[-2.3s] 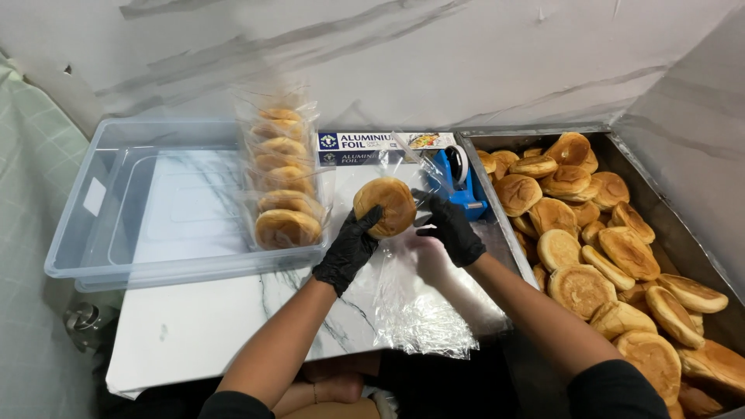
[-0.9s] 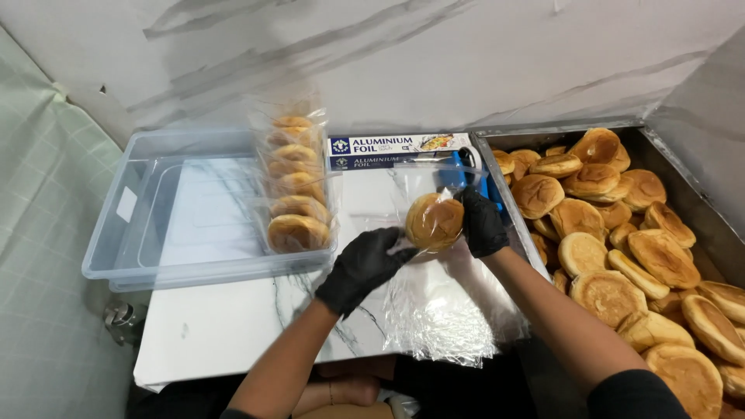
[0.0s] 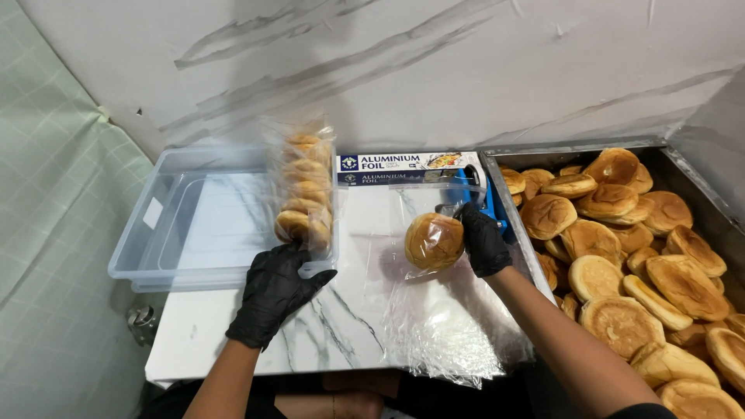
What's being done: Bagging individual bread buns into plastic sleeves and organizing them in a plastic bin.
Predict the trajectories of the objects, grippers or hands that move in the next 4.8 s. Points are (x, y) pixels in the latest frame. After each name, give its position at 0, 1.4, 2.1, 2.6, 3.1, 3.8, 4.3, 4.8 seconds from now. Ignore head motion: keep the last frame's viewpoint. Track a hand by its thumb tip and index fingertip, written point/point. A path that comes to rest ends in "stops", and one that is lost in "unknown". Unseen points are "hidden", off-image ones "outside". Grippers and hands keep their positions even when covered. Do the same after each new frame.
bread bun in plastic sleeve: (434, 241) (278, 312) (297, 238) (294, 247) (302, 251) stops
left hand: (332, 275)/(310, 256) (277, 333)/(278, 296) (286, 264)/(283, 225) (297, 252)/(300, 227) (271, 265)/(269, 248) (269, 252)/(271, 231) (404, 300)/(403, 261) (419, 277)/(405, 242)
right hand: (451, 201)/(441, 216) (443, 243)/(404, 250) (430, 227)/(408, 240) (421, 240)/(405, 244) (417, 246)/(407, 247) (415, 255)/(410, 255) (427, 283)/(411, 245) (434, 253)/(417, 229)

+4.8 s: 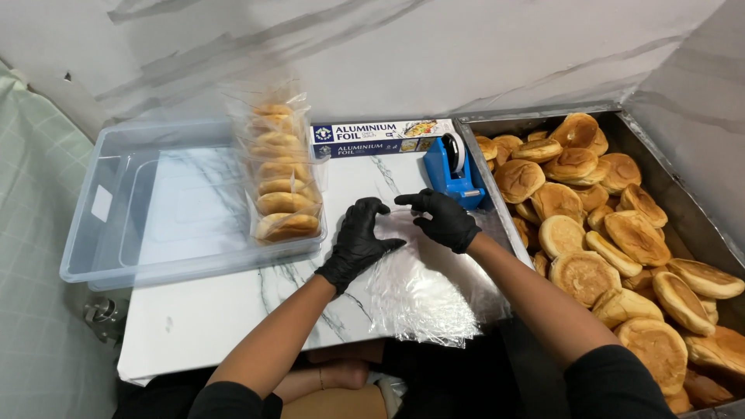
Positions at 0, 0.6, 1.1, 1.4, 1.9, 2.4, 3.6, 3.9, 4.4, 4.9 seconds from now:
clear plastic sleeve: (407, 254) (403, 238) (412, 229) (409, 235) (412, 234) (411, 228) (415, 244) (415, 243) (414, 249) (414, 252)
left hand: (402, 245)/(386, 212) (372, 204)/(371, 182) (377, 201)/(379, 181) (388, 203)/(383, 193) (385, 204)/(383, 207) (372, 198)/(368, 205) (383, 214)/(379, 207) (387, 217)/(383, 209) (379, 216)/(383, 219) (370, 204)/(374, 217)
right hand: (414, 221)/(397, 198) (410, 200)/(428, 152) (426, 187)/(434, 163) (419, 192)/(420, 183) (429, 182)/(427, 180) (425, 186)/(428, 165) (412, 198)/(410, 187) (413, 194)/(411, 189) (422, 188)/(421, 187) (426, 187)/(421, 195)

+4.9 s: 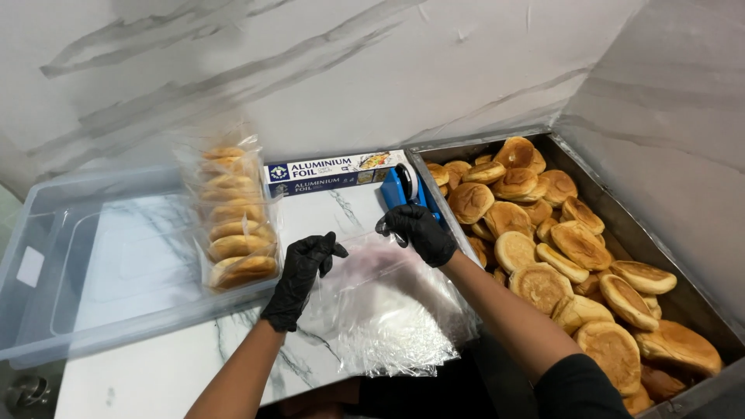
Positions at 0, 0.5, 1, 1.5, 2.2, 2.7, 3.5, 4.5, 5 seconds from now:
golden bread bun: (470, 201) (470, 201) (456, 183) (453, 147) (353, 236) (345, 209) (361, 268) (363, 208) (346, 221)
clear plastic sleeve: (378, 279) (383, 293) (378, 289) (381, 291) (374, 288) (369, 276) (374, 278) (371, 217) (354, 226)
left hand: (332, 235)/(337, 247) (347, 248)/(350, 263) (343, 248)/(342, 248) (348, 250)/(351, 256) (348, 248)/(351, 259) (347, 248)/(349, 253) (337, 242)/(337, 252) (324, 232)/(317, 214) (332, 230)/(331, 210)
right hand: (385, 214)/(381, 221) (471, 159)/(475, 159) (463, 175)/(476, 164) (473, 138)/(465, 134) (373, 243)/(352, 202) (371, 210)/(368, 177) (359, 257)/(345, 242) (370, 195)/(378, 170) (364, 211)/(369, 179)

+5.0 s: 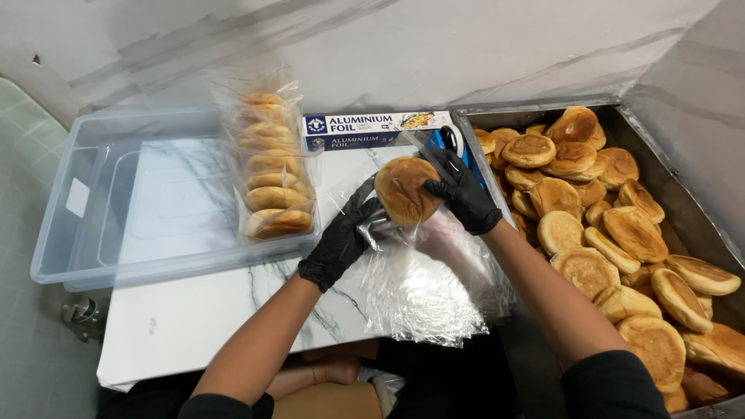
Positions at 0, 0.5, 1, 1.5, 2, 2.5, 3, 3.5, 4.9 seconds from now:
golden bread bun: (407, 190) (397, 191) (390, 196) (392, 203) (393, 202) (390, 206) (386, 206) (386, 212) (383, 201)
clear plastic sleeve: (402, 194) (396, 196) (391, 199) (396, 204) (396, 205) (393, 208) (390, 207) (389, 211) (388, 195)
left hand: (379, 196)/(379, 175) (366, 184)/(376, 176) (364, 188)/(376, 183) (380, 206)/(380, 190) (378, 193)/(378, 187) (360, 164)/(373, 174) (340, 163)/(367, 173) (338, 167)/(371, 173) (374, 193)/(371, 184)
right hand: (415, 180)/(422, 145) (411, 178)/(416, 163) (425, 172)/(418, 166) (421, 184)/(407, 166) (420, 191)/(417, 170) (421, 176)/(414, 172) (418, 210)/(404, 164) (412, 191)/(405, 182) (413, 194)/(423, 196)

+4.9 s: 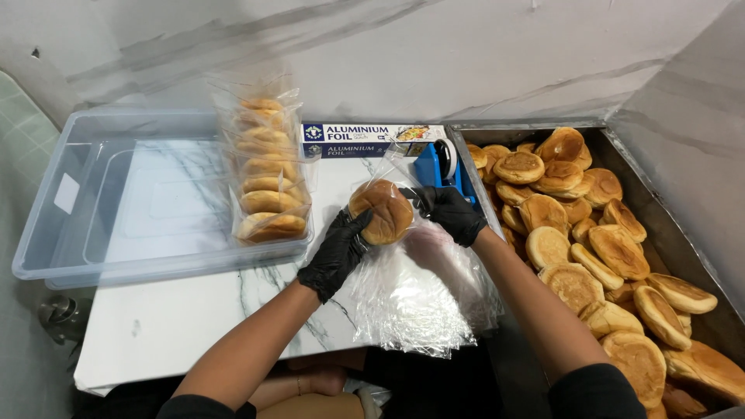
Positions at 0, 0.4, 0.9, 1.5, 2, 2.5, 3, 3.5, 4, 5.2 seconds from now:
golden bread bun: (381, 212) (377, 213) (373, 215) (392, 220) (379, 215) (373, 219) (371, 219) (367, 216) (393, 216) (130, 105)
clear plastic sleeve: (385, 206) (380, 209) (377, 211) (397, 213) (386, 208) (381, 211) (382, 209) (375, 205) (394, 204) (131, 99)
left hand: (372, 204)/(370, 194) (359, 190)/(358, 187) (359, 192)/(358, 187) (381, 210)/(383, 198) (372, 209)/(372, 197) (371, 202)/(370, 195) (370, 205)/(369, 195) (357, 193)/(366, 189) (368, 202)/(375, 183) (137, 123)/(119, 101)
right hand: (409, 206)/(420, 208) (409, 204)/(405, 194) (414, 193)/(410, 185) (424, 183)/(428, 173) (407, 197)/(415, 180) (414, 190)/(411, 183) (444, 168)/(439, 165) (422, 256)/(408, 244) (417, 181)/(412, 180) (404, 226)/(400, 216)

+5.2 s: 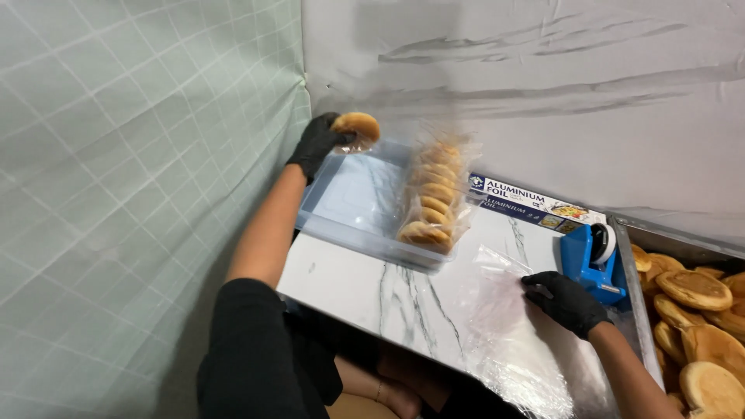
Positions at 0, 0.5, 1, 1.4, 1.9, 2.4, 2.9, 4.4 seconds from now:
golden bread bun: (355, 132) (387, 160) (386, 159) (392, 158) stops
clear plastic sleeve: (357, 128) (389, 155) (388, 153) (394, 153) stops
clear plastic sleeve: (503, 297) (503, 297) (503, 297) (503, 297) (503, 297) (503, 297) (524, 307) (518, 299)
left hand: (356, 143)/(351, 127) (382, 162)/(383, 151) (363, 158)/(343, 137) (403, 165)/(387, 172) (382, 133)/(378, 133) (511, 339)/(519, 284) (495, 313)/(498, 276) (494, 273)/(490, 270)
right hand: (525, 294)/(523, 284) (523, 293)/(516, 286) (525, 292)/(518, 284) (523, 291)/(517, 284) (518, 294)/(515, 282) (522, 303)/(518, 275) (534, 294)/(536, 259) (526, 271)/(524, 267)

